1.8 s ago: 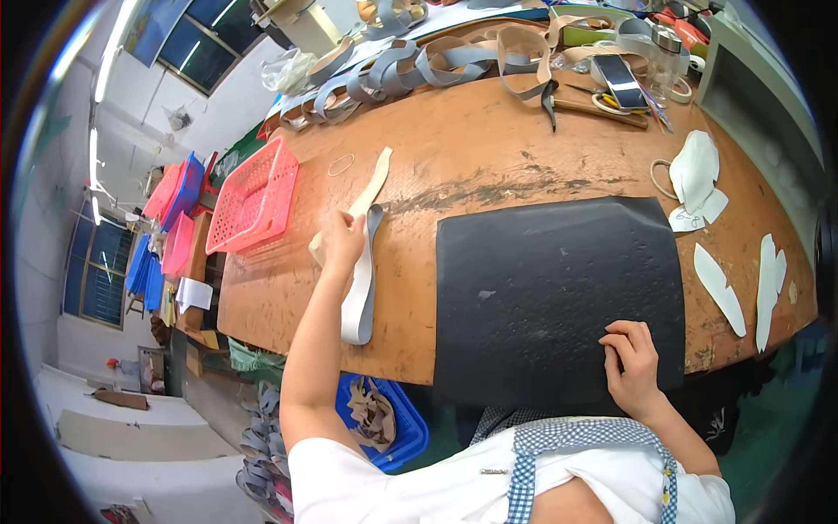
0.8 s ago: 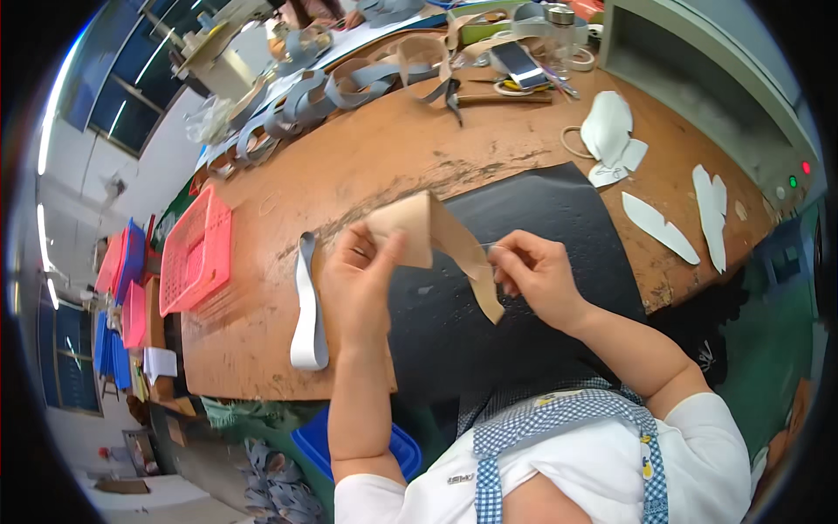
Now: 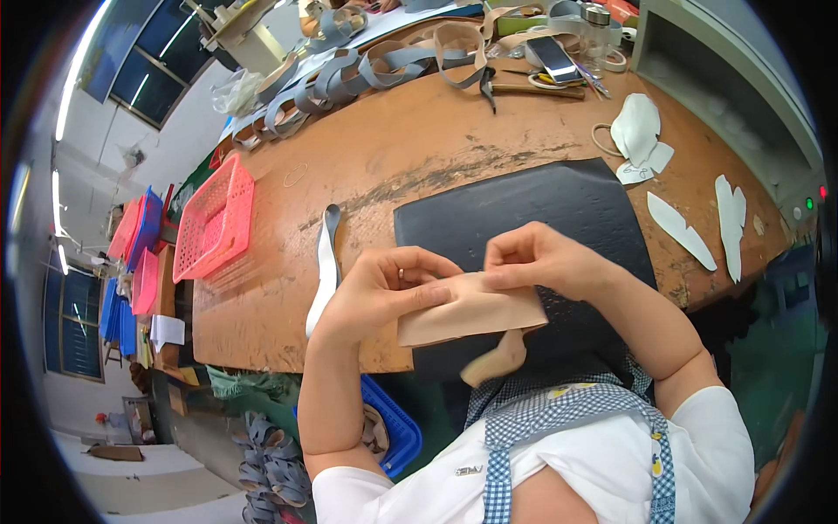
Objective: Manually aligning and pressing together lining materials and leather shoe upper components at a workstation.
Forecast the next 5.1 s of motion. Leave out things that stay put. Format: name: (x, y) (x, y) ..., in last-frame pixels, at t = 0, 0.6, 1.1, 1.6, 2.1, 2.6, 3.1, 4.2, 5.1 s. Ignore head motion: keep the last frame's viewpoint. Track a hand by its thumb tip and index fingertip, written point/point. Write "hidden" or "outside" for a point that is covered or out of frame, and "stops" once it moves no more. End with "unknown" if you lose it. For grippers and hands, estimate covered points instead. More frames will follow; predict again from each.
tan lining strip: (474, 308) (500, 269) (464, 119) (480, 138) stops
gray leather shoe upper loop: (325, 269) (325, 269) (325, 269) (325, 269) (323, 273) (343, 249) (456, 190) (480, 245) (480, 245)
white notched reinforcement piece: (681, 231) (681, 231) (681, 231) (681, 231) (681, 231) (681, 231) (681, 231) (681, 231) (716, 122)
left hand: (450, 294)/(454, 280) (419, 283)/(412, 285) (361, 177)/(371, 155) (472, 255)/(471, 236) (334, 306)/(307, 295) (319, 223)/(344, 235) (462, 243)/(445, 209) (463, 398)/(469, 391) (532, 341)/(530, 334)
right hand: (487, 285)/(491, 288) (552, 247)/(556, 243) (562, 101)/(550, 90) (527, 149)/(535, 142) (486, 226)/(489, 227) (457, 299)/(450, 276) (514, 207)/(503, 210) (654, 196)/(659, 178) (711, 140)/(708, 129)

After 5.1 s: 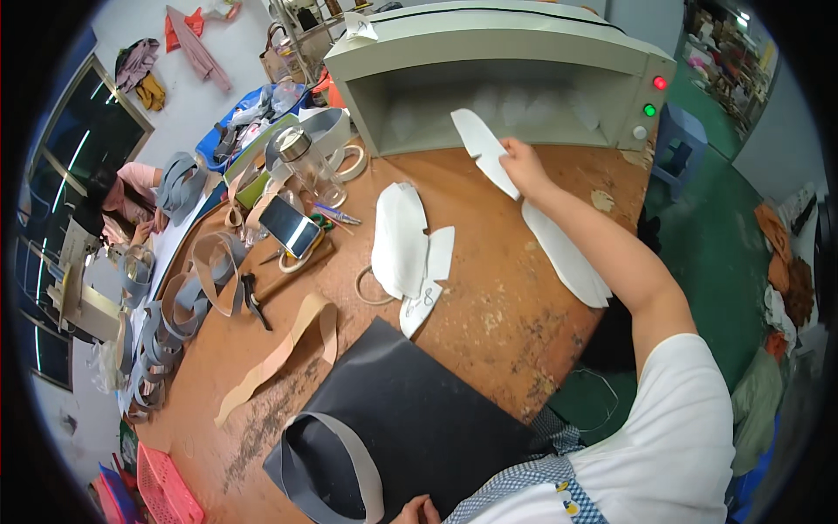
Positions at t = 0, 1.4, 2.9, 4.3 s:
white notched reinforcement piece: (484, 153) (420, 129) (448, 111) (438, 105)
left hand: (431, 497)/(425, 495) (433, 493)/(428, 491) outside/(419, 523) (427, 505)/(418, 503)
right hand: (498, 159)/(489, 148) (437, 101)/(438, 106) (451, 93)/(449, 89) (490, 92)/(484, 86)

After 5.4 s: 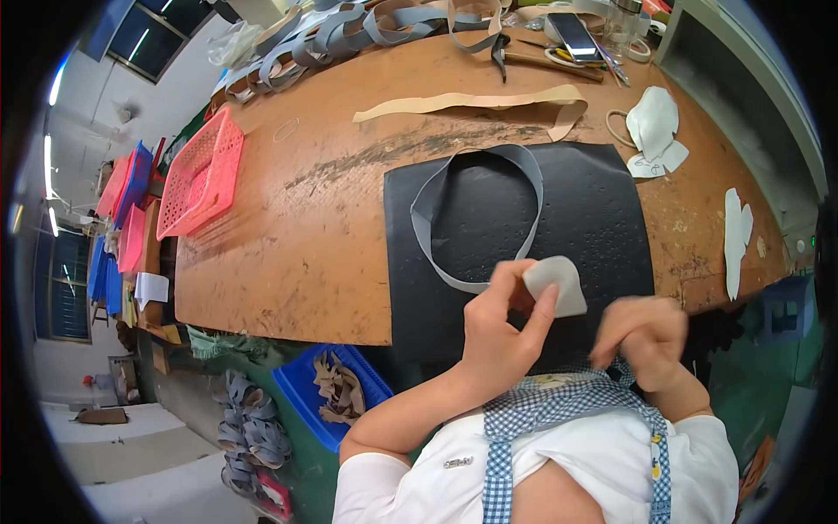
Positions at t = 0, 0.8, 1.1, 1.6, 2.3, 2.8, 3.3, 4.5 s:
gray leather shoe upper loop: (477, 217) (475, 213) (465, 194) (452, 195) (446, 195) (444, 194) (435, 198) (467, 205)
white notched reinforcement piece: (557, 286) (563, 271) (556, 233) (528, 221) (491, 228) (488, 232) (476, 236) (463, 264)
left hand: (556, 294)/(543, 273) (491, 288)/(492, 259) (496, 236)/(502, 229) (490, 237)/(506, 227) (470, 251)/(475, 242) (466, 256)/(469, 246) (475, 258)/(474, 237) (457, 291)/(453, 263)
right hand: (615, 341)/(592, 339) (558, 283)/(555, 250) (549, 249)/(549, 211) (526, 234)/(530, 201) (502, 219)/(505, 203) (500, 224)/(501, 207) (487, 235)/(490, 216) (516, 190)/(532, 152)

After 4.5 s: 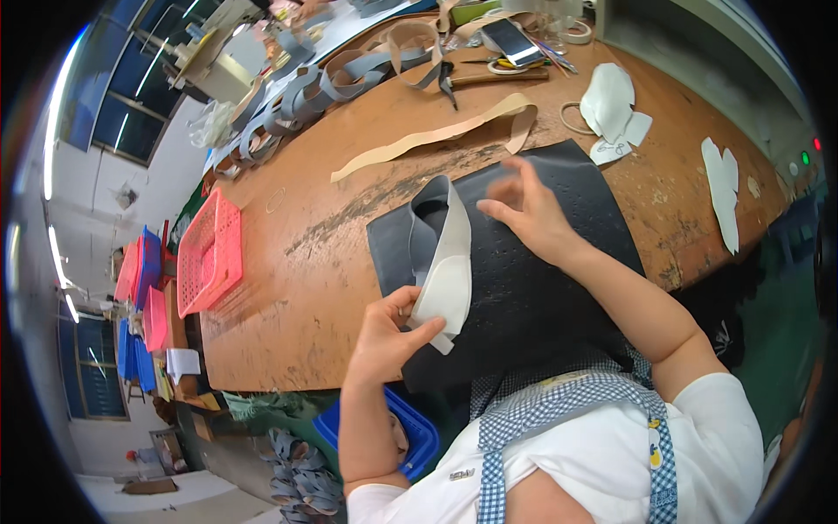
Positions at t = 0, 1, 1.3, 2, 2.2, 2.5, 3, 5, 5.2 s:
gray leather shoe upper loop: (440, 242) (498, 227) (494, 231) (493, 227) (492, 224) (488, 223) (497, 216) (485, 226) (483, 219)
white notched reinforcement piece: (444, 299) (502, 304) (501, 308) (500, 305) (503, 302) (482, 287) (480, 271) (503, 282) (496, 267)
left hand: (442, 325)/(435, 299) (477, 311)/(468, 300) (469, 299)/(465, 295) (463, 288)/(463, 287) (470, 300)/(465, 300) (439, 277)/(442, 278) (484, 264)/(444, 231) (473, 252)/(478, 247) (442, 238)/(469, 239)
right hand: (475, 218)/(484, 177) (496, 286)/(486, 283) (488, 275)/(480, 280) (484, 258)/(480, 275) (487, 254)/(493, 272) (485, 236)/(475, 261) (503, 302)/(495, 278) (501, 278)/(496, 278) (500, 265)/(501, 270)

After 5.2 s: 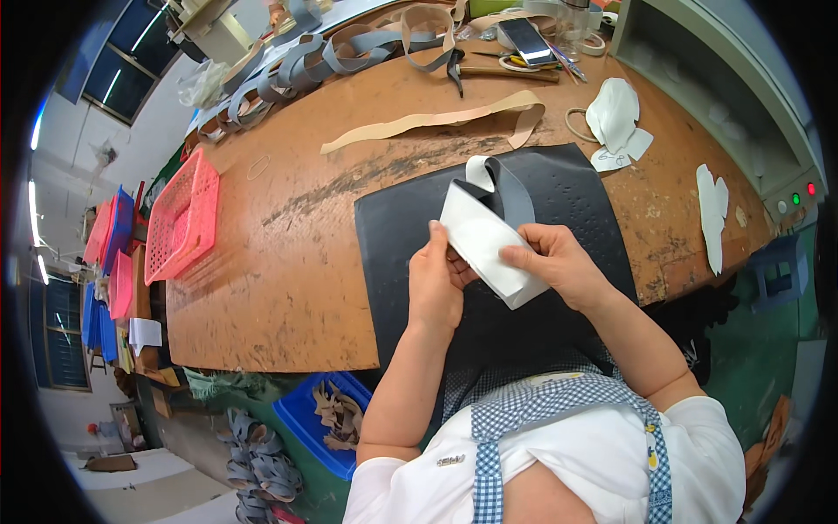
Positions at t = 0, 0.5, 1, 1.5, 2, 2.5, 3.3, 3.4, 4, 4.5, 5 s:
tan lining strip: (448, 118) (448, 118) (448, 118) (448, 118) (448, 118) (448, 118) (448, 118) (448, 118) (448, 118) (448, 118) (452, 99)
gray leather shoe upper loop: (487, 207) (481, 204) (491, 194) (489, 192) (497, 194) (496, 209) (501, 218) (476, 226) (492, 322) (419, 196) (456, 239)
white notched reinforcement piece: (495, 257) (479, 245) (483, 237) (486, 243) (496, 245) (493, 257) (477, 256) (450, 264) (423, 316) (357, 226) hidden
left hand: (441, 220)/(468, 226) (483, 246)/(488, 238) (494, 269)/(488, 246) (476, 258)/(475, 254) (474, 248)/(484, 248) (470, 252)/(484, 244) (453, 259)/(466, 252) (418, 280)/(427, 263) (413, 307)/(429, 279) (390, 277)/(385, 234) (444, 239)/(410, 190)
right hand: (502, 255)/(499, 261) (495, 227)/(502, 250) (497, 210)/(502, 241) (502, 207)/(484, 235) (503, 218)/(502, 230) (493, 248)/(500, 254) (497, 263)/(504, 271) (500, 239)/(503, 246) (555, 302)/(526, 300) (466, 132)/(456, 118) (460, 96)/(458, 96)

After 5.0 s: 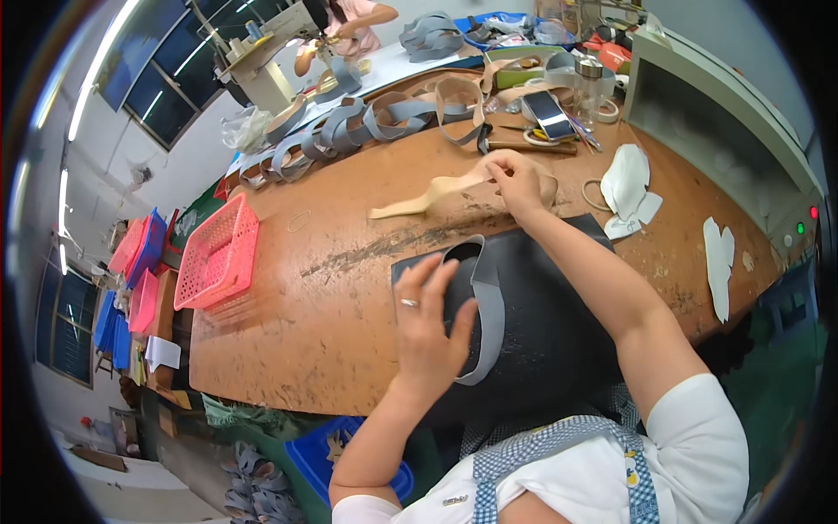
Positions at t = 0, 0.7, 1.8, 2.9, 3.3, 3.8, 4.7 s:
tan lining strip: (471, 177) (510, 259) (512, 380) (506, 382) (505, 380) (502, 367) (506, 370)
gray leather shoe upper loop: (474, 308) (474, 308) (438, 310) (477, 307) stops
left hand: (464, 308)/(436, 267) (496, 264)/(498, 256) (442, 357)/(439, 343) (469, 344)/(462, 323) (469, 345)/(463, 326) (469, 350)/(462, 344) (474, 359)/(471, 353)
right hand: (479, 175)/(477, 174) (563, 243)/(536, 274) (516, 385)/(508, 383) (495, 336)/(484, 321) (496, 335)/(486, 320) (498, 327)/(503, 296) (493, 324)/(490, 306)

